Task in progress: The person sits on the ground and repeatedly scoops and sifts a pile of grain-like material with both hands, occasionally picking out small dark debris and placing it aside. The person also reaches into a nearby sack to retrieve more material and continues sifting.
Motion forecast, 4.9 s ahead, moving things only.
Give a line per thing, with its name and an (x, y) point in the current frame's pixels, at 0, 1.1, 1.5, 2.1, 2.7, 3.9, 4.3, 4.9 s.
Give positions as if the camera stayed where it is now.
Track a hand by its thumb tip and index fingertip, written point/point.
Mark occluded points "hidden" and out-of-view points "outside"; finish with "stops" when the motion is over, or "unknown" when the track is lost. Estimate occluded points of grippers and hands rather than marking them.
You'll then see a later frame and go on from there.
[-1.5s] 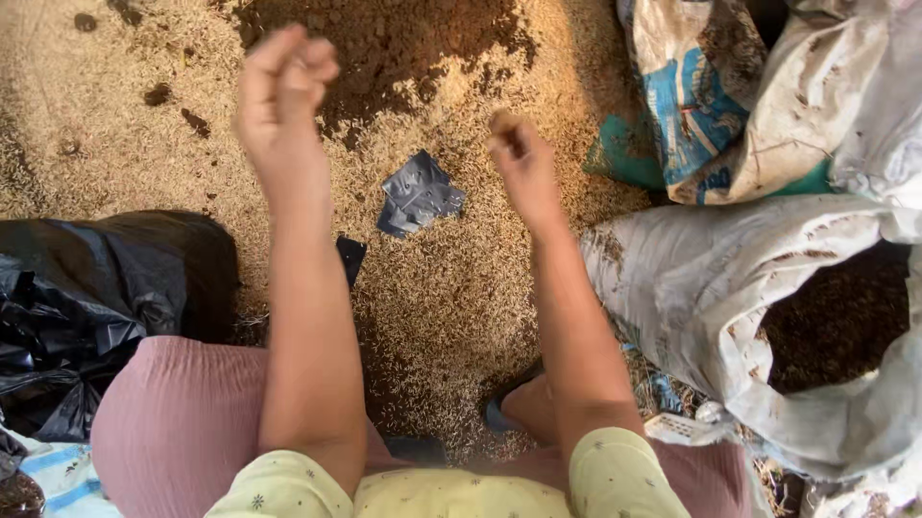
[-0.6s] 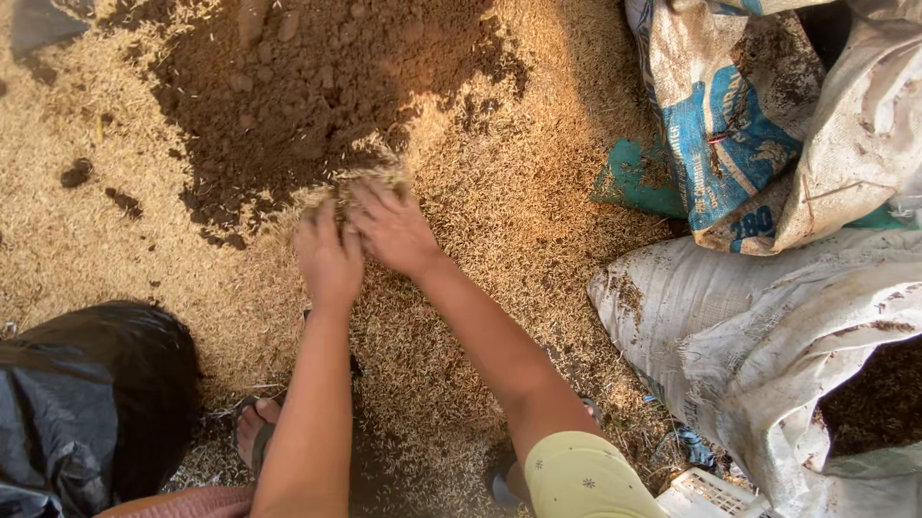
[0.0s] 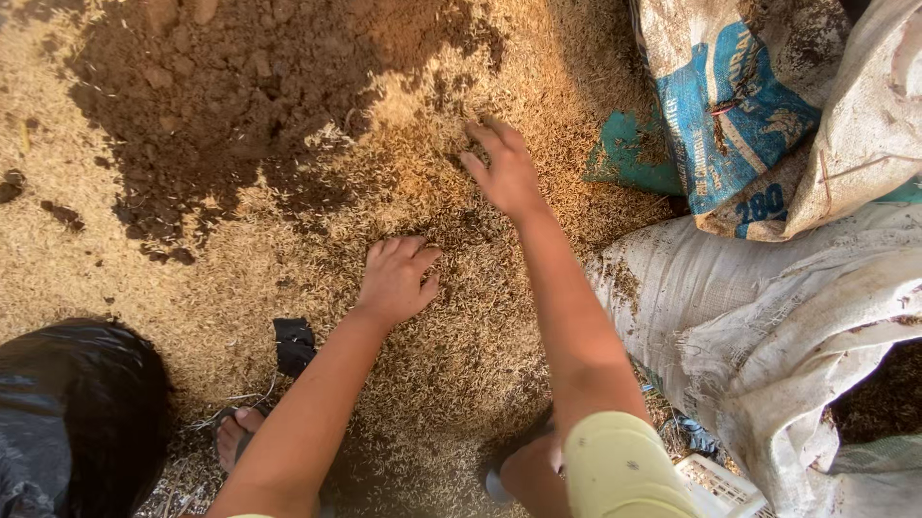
small black plastic scrap: hidden hidden hidden hidden hidden (544, 117) (544, 117) (560, 226)
pile of rice husks: (454, 209) (482, 162) (473, 151) (513, 107) (511, 175) (493, 190) (492, 205) (492, 205)
left hand: (436, 278)/(437, 254) (393, 267)/(362, 224) (393, 266)/(362, 225) (394, 267)/(360, 227) (394, 270)/(360, 229) (387, 272)/(350, 236) (389, 266)/(352, 229) (396, 260)/(374, 217)
right hand: (457, 166)/(469, 142) (494, 134)/(509, 118) (461, 176)/(482, 138) (517, 77)/(541, 44) (502, 188)/(511, 150) (514, 185)/(509, 158) (527, 94)/(540, 72) (556, 220)/(583, 203)

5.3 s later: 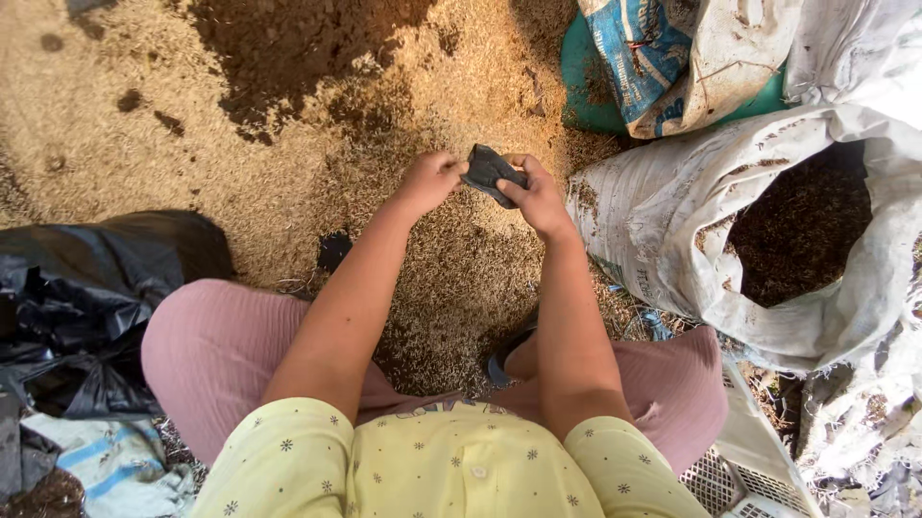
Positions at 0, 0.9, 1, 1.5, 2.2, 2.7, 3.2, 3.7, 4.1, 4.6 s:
small black plastic scrap: (493, 173) (428, 210) (432, 205) (345, 244) stops
small brown debris scrap: hidden hidden hidden (541, 100) (541, 100) (541, 100) (541, 100) (540, 67) (527, 84) hidden
left hand: (465, 166)/(462, 172) (431, 169)/(425, 169) (422, 179)/(417, 177) (379, 208)/(367, 186) (503, 228)/(492, 216) (484, 204)/(488, 180) (423, 184)/(389, 156) (425, 200)/(385, 167) stops
right hand: (500, 182)/(504, 162) (414, 321)/(324, 277) (465, 254)/(362, 240) (551, 208)/(491, 189) (545, 197)/(511, 170) (486, 184)/(477, 169) (513, 169)/(513, 166) (539, 97)/(544, 99) (534, 112)/(540, 116) outside

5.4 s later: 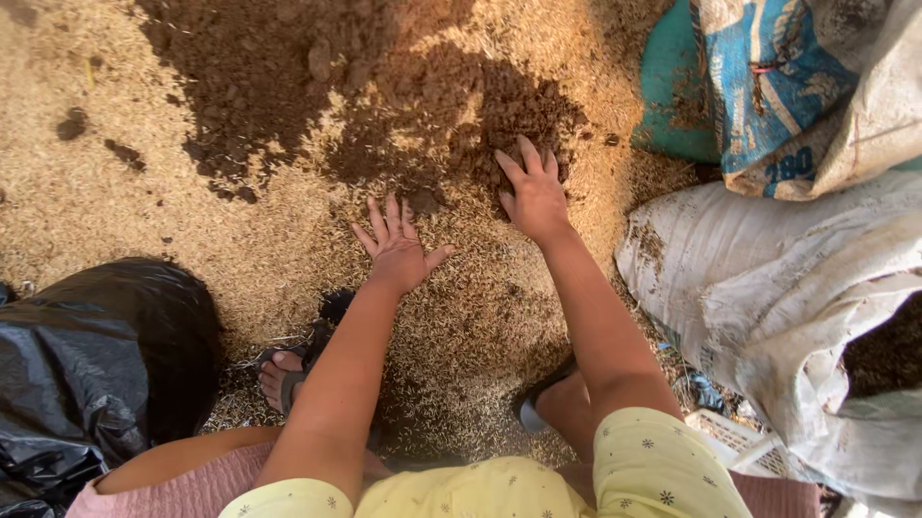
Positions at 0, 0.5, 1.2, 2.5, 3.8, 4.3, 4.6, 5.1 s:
brown soil clod: (422, 201) (422, 201) (422, 201) (429, 157) outside hidden hidden hidden
left hand: (453, 247)/(404, 207) (452, 248)/(401, 203) (439, 224)/(402, 196) (447, 167)/(425, 159) (536, 333)/(513, 277) (404, 252)/(376, 213) (417, 253)/(377, 208) (416, 257)/(375, 210)
right hand: (504, 198)/(500, 156) (535, 216)/(557, 189) (517, 190)/(531, 166) (492, 157)/(502, 149) outside (663, 282)/(653, 270) (436, 196)/(439, 183) (385, 77)/(390, 61)

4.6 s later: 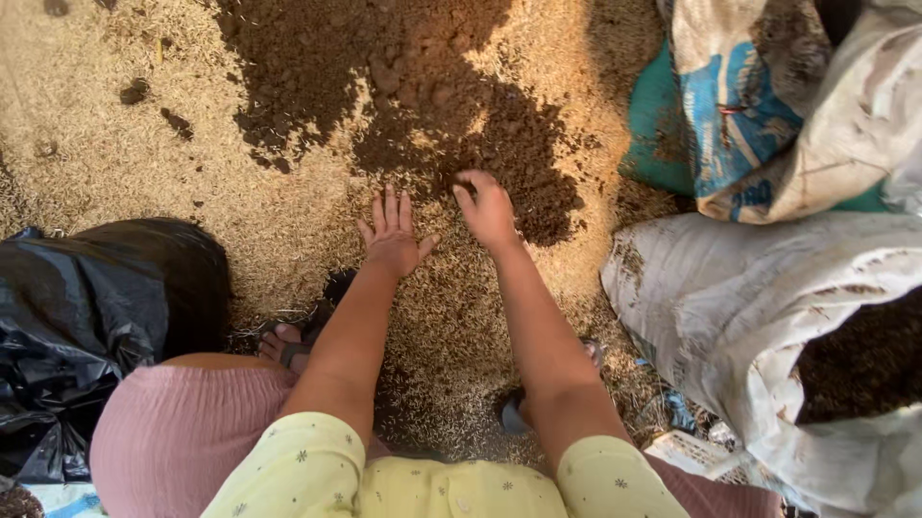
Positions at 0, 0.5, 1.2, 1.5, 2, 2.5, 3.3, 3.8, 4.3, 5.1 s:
pile of rice husks: (540, 266) (540, 266) (540, 266) (540, 266) (539, 243) (537, 216) (530, 202) (500, 197) (495, 179) (516, 185)
brown soil clod: (408, 83) (408, 83) (388, 110) (416, 168) (777, 204) hidden hidden hidden hidden hidden
left hand: (437, 235)/(404, 193) (435, 239)/(401, 195) (435, 239)/(402, 196) (435, 237)/(402, 196) (437, 238)/(402, 195) (435, 234)/(400, 191) (436, 237)/(401, 192) (435, 232)/(402, 186) (443, 248)/(432, 213) (465, 195)/(439, 156)
right hand: (459, 183)/(463, 173) (427, 78)/(433, 66) (397, 131)/(390, 109) (415, 155)/(417, 141) (796, 181)/(777, 181) (580, 192)/(583, 210) (560, 199)/(581, 189) (503, 208)/(543, 197) (536, 193)/(567, 192) (547, 231)/(570, 240)

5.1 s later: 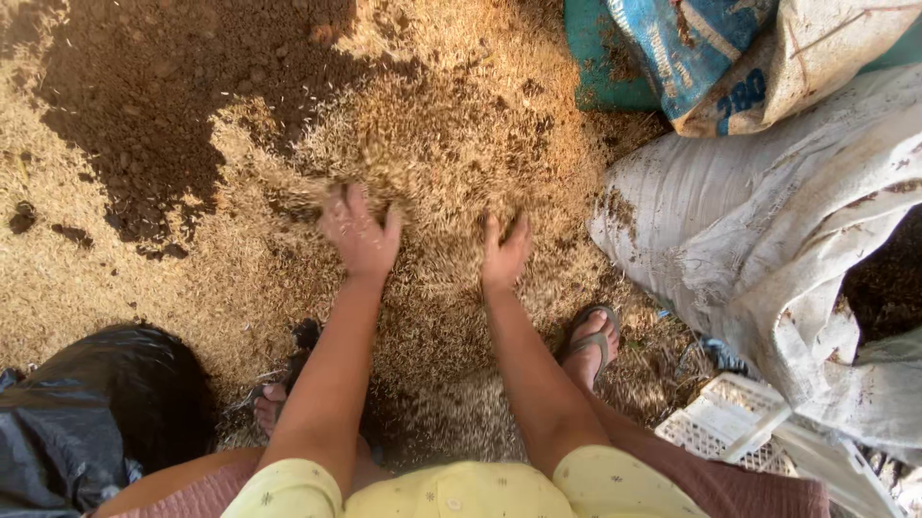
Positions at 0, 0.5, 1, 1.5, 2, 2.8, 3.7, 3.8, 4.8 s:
pile of rice husks: (432, 180) (433, 143) (451, 173) (474, 162) (436, 129) (420, 201) (369, 216) (369, 216) (350, 184)
left hand: (394, 202)/(348, 170) (361, 122)/(328, 100) (397, 153)/(382, 152) (442, 159)/(419, 139) (380, 218)/(351, 180) (364, 278)/(348, 286) (365, 263)/(353, 265) (366, 263)/(353, 261) (365, 276)/(351, 279)
right hand: (499, 208)/(532, 206) (513, 110)/(540, 106) (519, 153)/(542, 162) (513, 157)/(487, 147) (405, 112)/(441, 77) (379, 291)/(379, 240) (168, 153)/(86, 92) (355, 114)/(294, 65) (378, 95)/(390, 59)

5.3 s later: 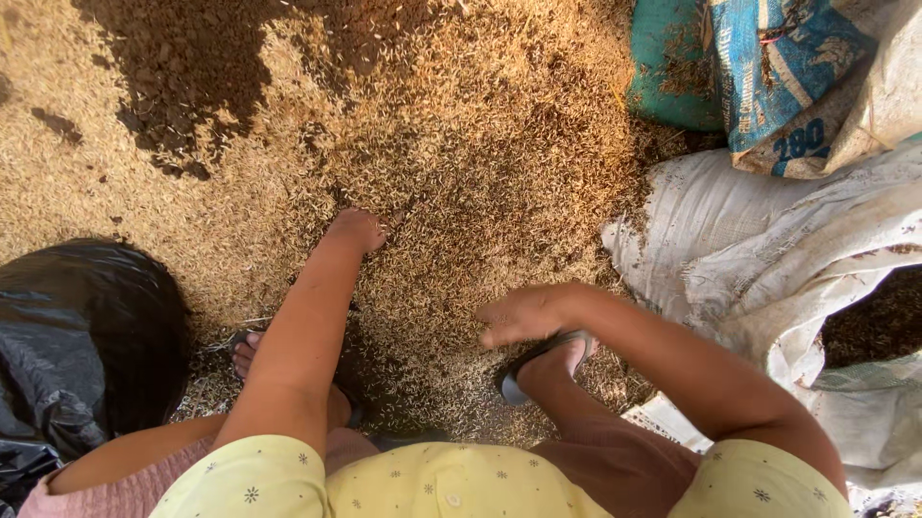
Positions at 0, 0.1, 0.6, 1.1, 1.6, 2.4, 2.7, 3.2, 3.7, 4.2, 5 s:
pile of rice husks: (483, 158) (489, 159) (519, 123) (478, 148) (508, 151) (497, 123) (487, 119) (498, 131) stops
left hand: (383, 233)/(367, 231) (384, 234)/(367, 231) (375, 224)/(357, 232) (454, 197)/(450, 201) (469, 150)/(464, 105) (449, 140)/(428, 133) (444, 125)/(436, 105) (449, 107)/(434, 98) (430, 213)/(445, 218) (374, 290)/(376, 270) (382, 211)/(366, 199)
right hand: (478, 318)/(478, 289) (459, 303)/(467, 286) (514, 131)/(540, 87) (496, 160)/(523, 153) (568, 158)/(589, 132) (570, 125)/(565, 114) (537, 92)/(556, 85) (523, 65)/(539, 50) (512, 242)/(512, 221) (502, 266)/(494, 275) (402, 228)/(405, 225)

